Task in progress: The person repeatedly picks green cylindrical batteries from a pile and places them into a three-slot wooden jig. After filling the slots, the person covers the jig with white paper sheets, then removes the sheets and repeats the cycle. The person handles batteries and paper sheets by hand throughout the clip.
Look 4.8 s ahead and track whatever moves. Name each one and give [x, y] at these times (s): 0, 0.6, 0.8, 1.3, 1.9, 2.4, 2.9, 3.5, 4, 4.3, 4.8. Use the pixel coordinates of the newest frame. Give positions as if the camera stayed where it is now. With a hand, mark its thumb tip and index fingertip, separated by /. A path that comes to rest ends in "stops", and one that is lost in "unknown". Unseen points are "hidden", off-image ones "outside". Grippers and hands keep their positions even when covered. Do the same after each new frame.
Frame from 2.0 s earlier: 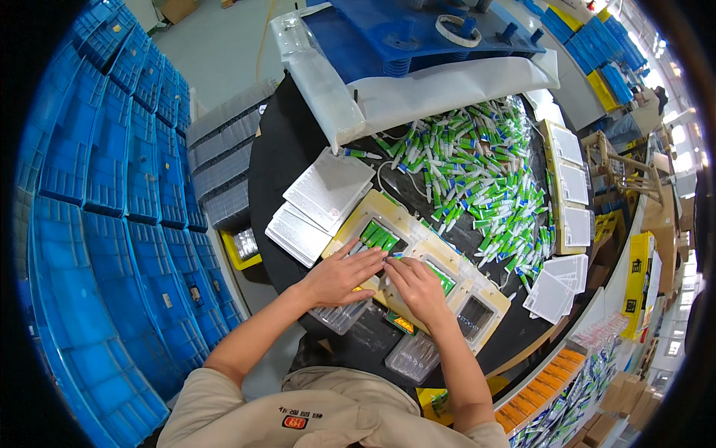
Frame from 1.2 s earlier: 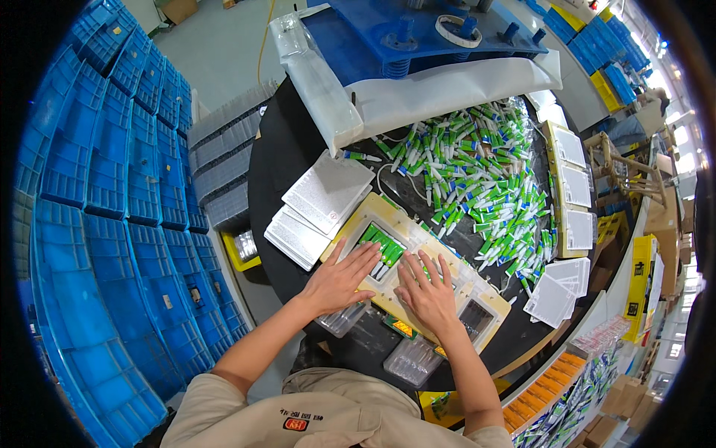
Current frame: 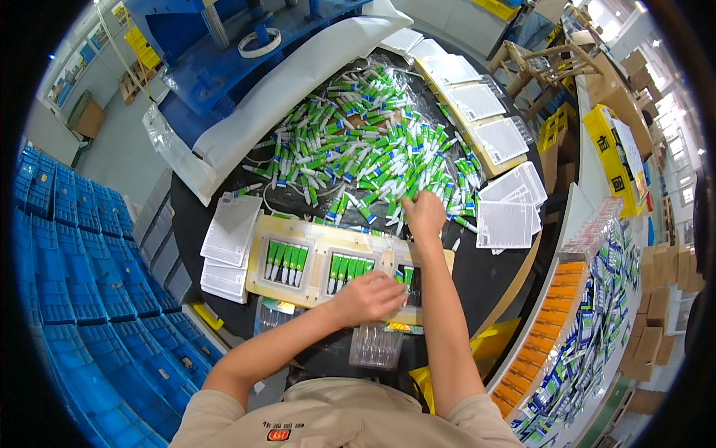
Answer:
green and white tube: hidden hidden hidden hidden hidden [442, 193] [442, 290] [420, 282] hidden hidden hidden
left hand: [390, 296]/[400, 290] [390, 320]/[402, 288] [380, 322]/[395, 290] [378, 318]/[397, 288] [379, 323]/[396, 292] [406, 327]/[422, 297] [338, 278]/[340, 262] [222, 252]/[216, 239] [226, 243]/[210, 235] [228, 245]/[216, 234] [226, 274]/[219, 264]
right hand: [405, 199]/[418, 205] [426, 279]/[430, 269] [461, 232]/[466, 225] [430, 301]/[433, 290] [415, 308]/[411, 291] [439, 196]/[447, 204] [446, 303]/[445, 293] [403, 306]/[421, 279] [406, 303]/[420, 281] [409, 304]/[423, 283] [361, 298]/[373, 272]

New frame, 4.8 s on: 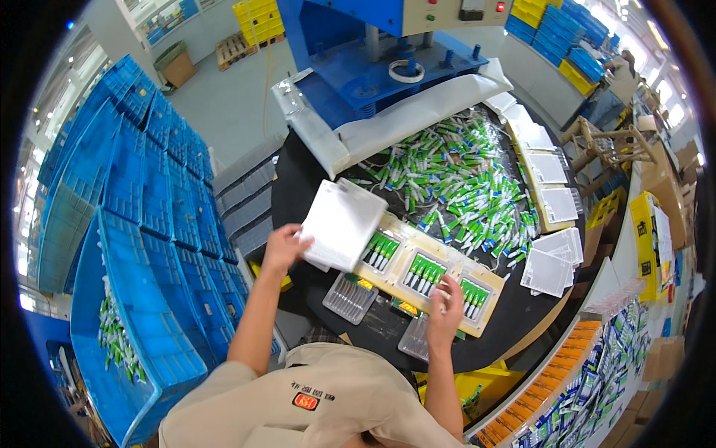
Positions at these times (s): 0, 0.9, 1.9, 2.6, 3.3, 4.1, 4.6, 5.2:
three-slot wooden jig: [425, 272] [425, 272] [425, 272] [425, 272] [425, 272] [354, 193] [528, 144] [539, 162]
three-slot wooden jig: [541, 172] [541, 172] [541, 172] [541, 172] [541, 172] [524, 262] [442, 282] [429, 273]
white backing card: [341, 224] [376, 253] [372, 254] [379, 254] [556, 190] stops
white backing card: hidden [424, 281] [421, 280] [420, 279] [422, 279] [545, 157] stops
white backing card: hidden hidden [326, 224] [467, 305] [466, 303] hidden hidden hidden
white-backed blister pack: [558, 205] [558, 205] [558, 205] [558, 205] [558, 205] [558, 205] [558, 205] [370, 262]
white-backed blister pack: [547, 168] [547, 168] [547, 168] [547, 168] [547, 168] [547, 168] [450, 285] hidden
white-backed blister pack: [534, 137] [534, 137] [534, 137] [534, 137] [534, 137] [534, 137] [534, 137] [473, 293]
left hand: [317, 243]/[312, 232] [375, 284]/[378, 252] [309, 234]/[298, 217] [369, 251]/[364, 233] [411, 296]/[415, 273] [295, 294]/[308, 298] [267, 209]/[276, 215] [373, 304]/[393, 273]
right hand: [430, 293]/[444, 276] [405, 287]/[421, 267] [431, 290]/[440, 275] [472, 303]/[489, 289] [535, 324]/[528, 330] [521, 328]/[527, 308] [435, 322]/[445, 299] [448, 327]/[463, 302]

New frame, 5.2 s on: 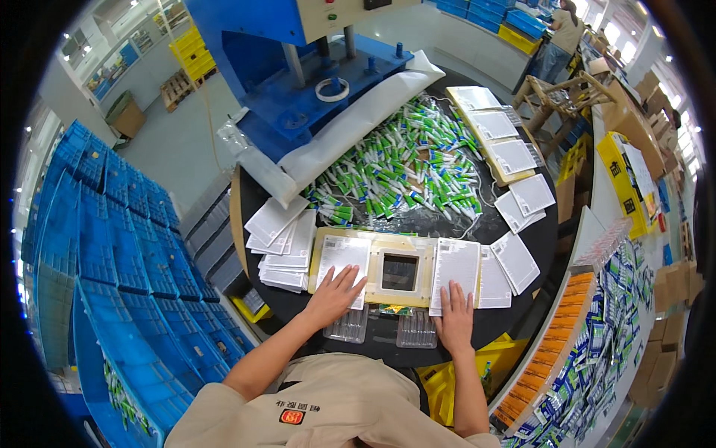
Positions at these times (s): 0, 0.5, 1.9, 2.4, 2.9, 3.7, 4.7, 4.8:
white-backed blister pack: [342, 270] [369, 260] hidden hidden hidden hidden hidden hidden
white-backed blister pack: [455, 276] [413, 309] hidden hidden hidden hidden hidden hidden
clear plastic blister tray: hidden hidden [346, 320] [343, 266] stops
clear plastic blister tray: hidden hidden [419, 327] [402, 276] [401, 269] stops
clear plastic blister tray: hidden hidden hidden hidden [346, 318] [454, 273] hidden hidden
left hand: [352, 312]/[363, 277] [375, 291]/[388, 278] [344, 338]/[345, 333] [352, 293]/[349, 281] [358, 352]/[357, 327] [369, 220]/[361, 215] [390, 286]/[388, 276] [391, 287]/[388, 277]
right hand: [433, 317]/[441, 289] [453, 330]/[446, 319] [415, 351]/[412, 342] [410, 303]/[409, 299] [396, 286]/[401, 284] [450, 298]/[449, 293] [415, 267]/[409, 254] [420, 252]/[416, 240]

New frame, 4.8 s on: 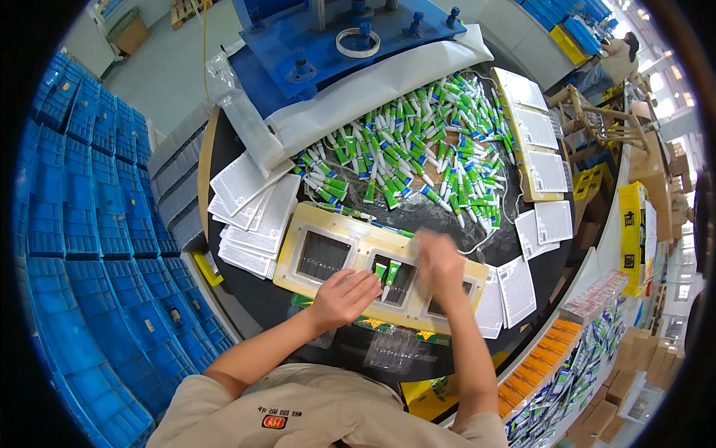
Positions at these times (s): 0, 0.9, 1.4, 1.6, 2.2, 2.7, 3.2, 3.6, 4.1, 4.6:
green and white tube: hidden hidden hidden hidden [376, 196] [328, 253] [330, 260] stops
left hand: [374, 294]/[375, 283] [381, 219]/[378, 207] [379, 308]/[382, 290] [376, 307]/[381, 291] [333, 202]/[336, 190] [335, 188]/[338, 179] [363, 318]/[384, 285] [359, 304]/[376, 276] [319, 194]/[318, 187] [305, 271]/[310, 258]
right hand: [417, 257]/[417, 242] [409, 215]/[410, 205] [420, 265]/[421, 255] [405, 308]/[402, 293] [386, 213]/[391, 203] [346, 283]/[334, 266] [395, 291]/[395, 269] [396, 269]/[399, 254] [365, 194]/[368, 185] [335, 265]/[335, 245]

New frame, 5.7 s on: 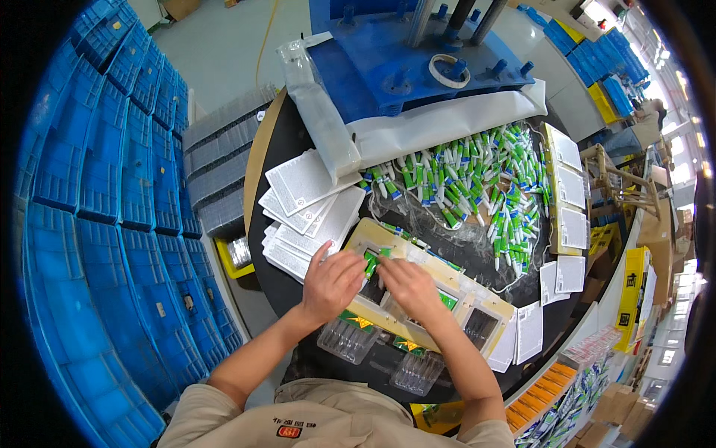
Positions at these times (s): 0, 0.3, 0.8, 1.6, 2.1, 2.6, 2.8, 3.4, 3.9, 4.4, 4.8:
green and white tube: hidden hidden hidden hidden hidden [477, 256] [472, 326] [465, 321] stops
left hand: [361, 272]/[363, 260] [400, 221]/[395, 208] [381, 285]/[377, 272] [368, 309]/[374, 278] [370, 313]/[376, 279] [401, 195]/[408, 192] [424, 219]/[433, 213] [447, 344]/[457, 339] [447, 341]/[457, 333] [458, 301]/[461, 290] [495, 261]/[488, 254]
right hand: [390, 282]/[383, 267] [420, 208]/[423, 204] [429, 239]/[430, 231] [392, 299]/[387, 282] [395, 284]/[408, 269] [470, 265]/[477, 252] [471, 337]/[472, 325] [498, 276]/[504, 266] [470, 329]/[475, 322] [496, 264]/[502, 261] [468, 347]/[472, 337]

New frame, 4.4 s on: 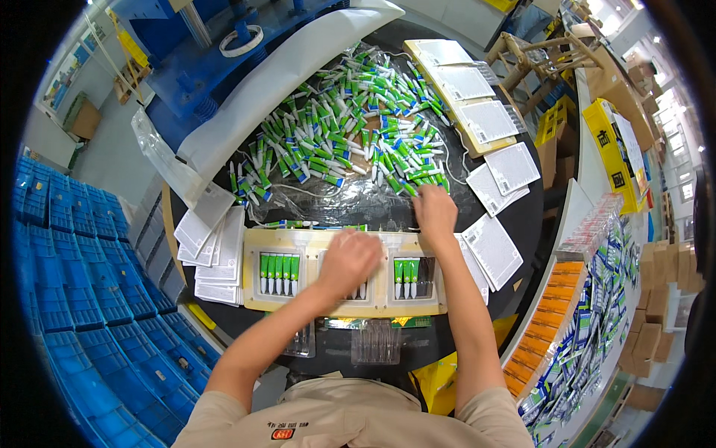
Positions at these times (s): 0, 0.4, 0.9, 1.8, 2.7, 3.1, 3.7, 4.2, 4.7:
stack of white cards: [486, 255] [486, 255] [486, 255] [486, 255] [467, 258] [496, 265] [358, 271] [470, 273] [464, 282]
white backing card: hidden hidden hidden hidden hidden hidden [249, 252] [244, 250] [295, 275]
white backing card: hidden hidden hidden hidden hidden hidden [280, 276] [289, 280] [388, 290]
green and white tube: hidden hidden [419, 182] [438, 277] [427, 280] [427, 280] [427, 280] [427, 280] hidden
left hand: [381, 258]/[378, 246] [398, 200]/[389, 198] [406, 315]/[422, 297] [394, 324]/[396, 298] [384, 346]/[387, 329] [385, 315]/[385, 295] [264, 286]/[262, 279] [268, 291]/[261, 275] [275, 285]/[287, 281]
right hand: [416, 200]/[421, 194] [425, 298]/[422, 286] [419, 190]/[426, 188] [435, 293]/[435, 279] [467, 264]/[487, 264] [508, 273]/[513, 270] [384, 284]/[394, 277] [488, 281]/[495, 275] [393, 288]/[409, 272]

